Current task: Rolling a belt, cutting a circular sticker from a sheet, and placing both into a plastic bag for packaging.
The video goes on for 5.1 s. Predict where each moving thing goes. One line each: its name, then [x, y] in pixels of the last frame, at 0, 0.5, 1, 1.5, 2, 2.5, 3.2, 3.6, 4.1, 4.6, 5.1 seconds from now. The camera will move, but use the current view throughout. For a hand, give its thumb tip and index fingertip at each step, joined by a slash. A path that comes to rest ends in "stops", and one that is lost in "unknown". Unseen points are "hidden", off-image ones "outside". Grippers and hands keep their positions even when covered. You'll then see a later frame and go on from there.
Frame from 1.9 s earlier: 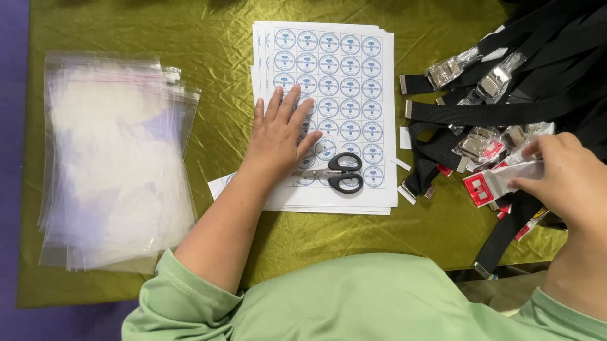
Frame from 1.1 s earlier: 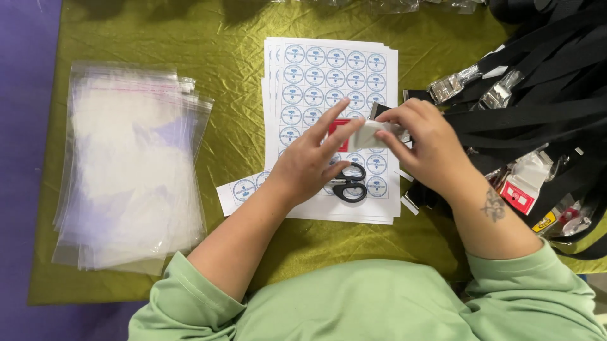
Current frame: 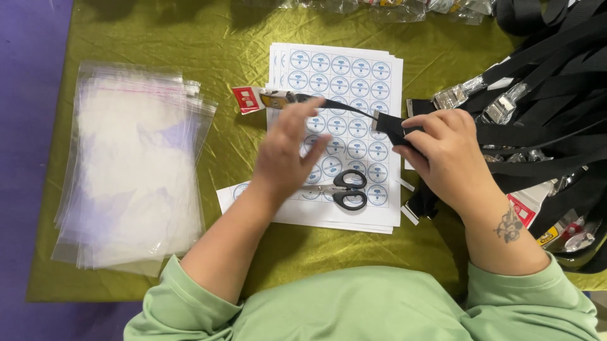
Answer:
black belt with yellow buckle and red tag: [356, 111] [356, 166] [351, 85] [318, 116] [290, 120] [276, 133] [256, 115] [261, 111] [267, 115] [293, 110] [329, 126]
bunch of black belts with metal buckles: [539, 131] [539, 131] [539, 131] [539, 131] [522, 125] [525, 127] [522, 128] [524, 129] [542, 122] [529, 123] [529, 123]
left hand: [329, 134]/[320, 102] [336, 143]/[319, 156] [355, 158]/[353, 134] [325, 144]/[332, 148] [259, 123]/[253, 102] [335, 160]/[342, 159] [209, 114]/[226, 111] [219, 113]/[238, 113] [230, 121]/[251, 115] [330, 146]/[337, 124] [300, 116]/[303, 105]
right hand: [396, 146]/[413, 145] [405, 185]/[430, 190] [432, 165]/[456, 170] [408, 173]/[425, 159] [459, 131]/[479, 128] [396, 176]/[415, 158] [429, 131]/[417, 112] [456, 152]/[462, 124] [553, 126]/[561, 97] [435, 120]/[438, 88] [413, 104]/[404, 99]

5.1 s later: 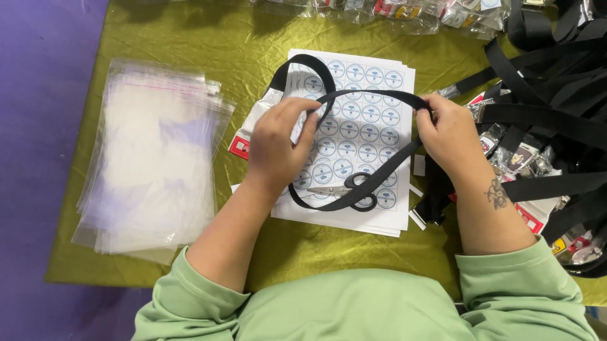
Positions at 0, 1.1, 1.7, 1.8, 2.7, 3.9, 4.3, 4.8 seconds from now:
black belt with yellow buckle and red tag: [341, 128] [355, 133] [361, 135] [362, 134] [390, 154] [368, 138] [372, 138] [364, 134]
left hand: [315, 116]/[319, 106] [279, 104]/[279, 99] [334, 150]/[357, 149] [348, 163]/[364, 168] [370, 177]/[369, 177] [346, 159]/[345, 158] stops
right hand: [423, 111]/[415, 106] [396, 122]/[384, 105] [403, 117]/[400, 92] [397, 117]/[393, 97] [427, 103]/[465, 75] [415, 115]/[409, 118] [389, 139]/[380, 119] [394, 146]/[392, 151]

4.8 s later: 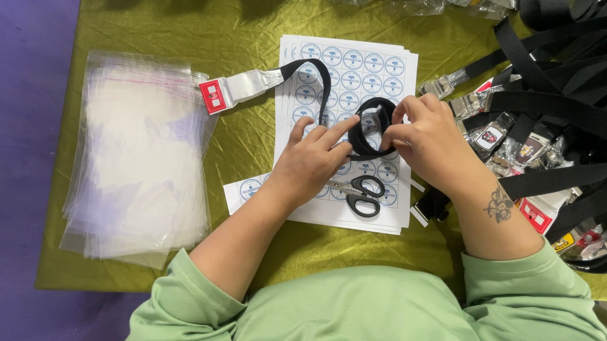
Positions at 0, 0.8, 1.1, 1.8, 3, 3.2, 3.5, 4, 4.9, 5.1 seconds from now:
black belt with yellow buckle and red tag: [362, 128] [363, 128] [364, 127] [364, 126] [369, 135] [370, 139] [367, 130] [360, 121] [349, 131] [346, 129]
left hand: [342, 156]/[342, 155] [338, 158]/[344, 156] [337, 160]/[346, 158] [343, 158]/[347, 157] [337, 157]/[347, 155] [335, 155]/[347, 153] [328, 142]/[338, 138] [303, 123]/[314, 119] [309, 119]/[321, 106] [305, 115]/[303, 84]
right hand: [394, 140]/[392, 146] [397, 121]/[392, 120] [389, 117]/[388, 120] [395, 118]/[389, 105] [396, 115]/[386, 112] [391, 114]/[383, 120] [367, 134]/[363, 131] [382, 137]/[363, 128] [378, 137]/[381, 145] [365, 141]/[378, 145]

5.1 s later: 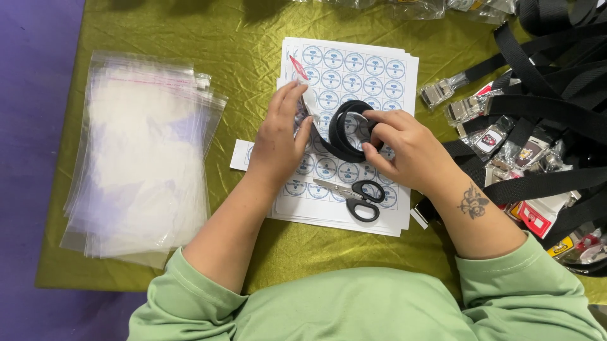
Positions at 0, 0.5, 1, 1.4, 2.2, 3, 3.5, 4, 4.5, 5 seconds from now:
black belt with yellow buckle and red tag: [348, 131] [352, 126] [357, 129] [365, 128] [376, 117] [373, 118] [370, 117] [366, 113] stops
left hand: [307, 116]/[306, 86] [313, 135]/[343, 114] [325, 135]/[342, 110] [338, 131]/[337, 92] [320, 114]/[344, 102] [325, 117]/[354, 123] [323, 115]/[351, 127] [321, 113]/[348, 124] [336, 129]/[349, 124] [354, 152]/[355, 135]
right hand: [367, 143]/[379, 147] [363, 158]/[372, 151] [371, 153]/[383, 147] [393, 139]/[402, 134] [423, 102]/[409, 123] [414, 103]/[392, 130] [412, 106]/[377, 128] [415, 97]/[368, 117] [420, 102]/[372, 110] [416, 101]/[372, 104]

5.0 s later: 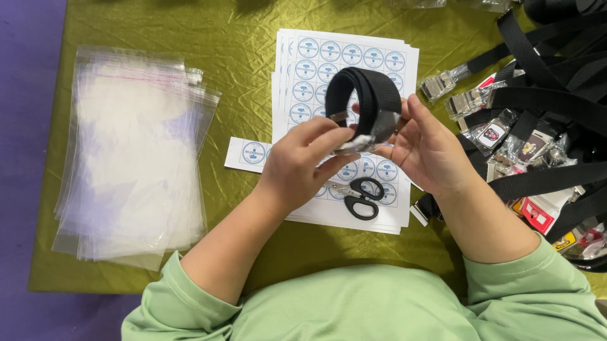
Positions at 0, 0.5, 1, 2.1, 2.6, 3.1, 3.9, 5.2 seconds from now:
black belt with yellow buckle and red tag: [363, 108] [363, 109] [372, 105] [351, 126] [345, 132] [348, 130] [343, 128] [358, 122]
left hand: [350, 151]/[351, 133] [338, 138]/[360, 135] [354, 142]/[335, 89] [332, 118]/[331, 91] [335, 131]/[325, 107] [329, 125]/[313, 91] [329, 128]/[322, 99] [336, 139]/[335, 109]
right hand: [414, 97]/[369, 100] [397, 122]/[390, 91] [397, 113]/[383, 90] [370, 128]/[360, 108] [361, 140]/[362, 106] [383, 166]/[362, 100] [391, 147]/[358, 119] [350, 149]/[375, 85]

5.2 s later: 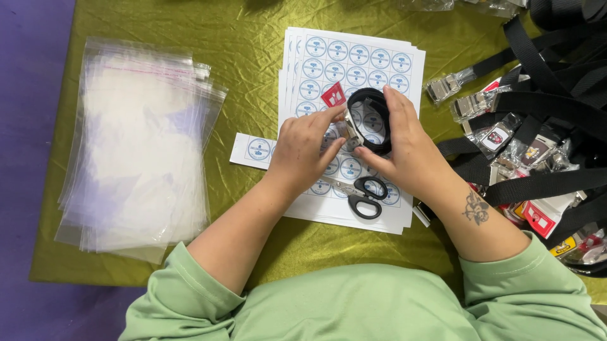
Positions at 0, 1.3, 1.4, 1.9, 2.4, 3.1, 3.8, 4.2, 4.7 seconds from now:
black belt with yellow buckle and red tag: [366, 121] [377, 107] [379, 106] [379, 109] [377, 101] [377, 100] [379, 111] [374, 151] [367, 138]
clear plastic bag: hidden [245, 67] [257, 95] [263, 91] [261, 88] [258, 83] [300, 65] [300, 64] [301, 56]
left hand: [343, 138]/[344, 107] [302, 101]/[307, 64] [328, 124]/[343, 107] [327, 135]/[327, 123] [309, 118]/[320, 92] [295, 118]/[309, 98] [308, 107]/[324, 76] [316, 112]/[333, 79] [333, 128]/[361, 102]
right hand: [358, 147]/[385, 84] [382, 129]/[395, 93] [384, 127]/[390, 98] [366, 132]/[398, 124] [382, 125]/[387, 95] [383, 128]/[367, 98] [375, 135]/[372, 97] [380, 158]/[360, 117] [364, 146]/[363, 102]

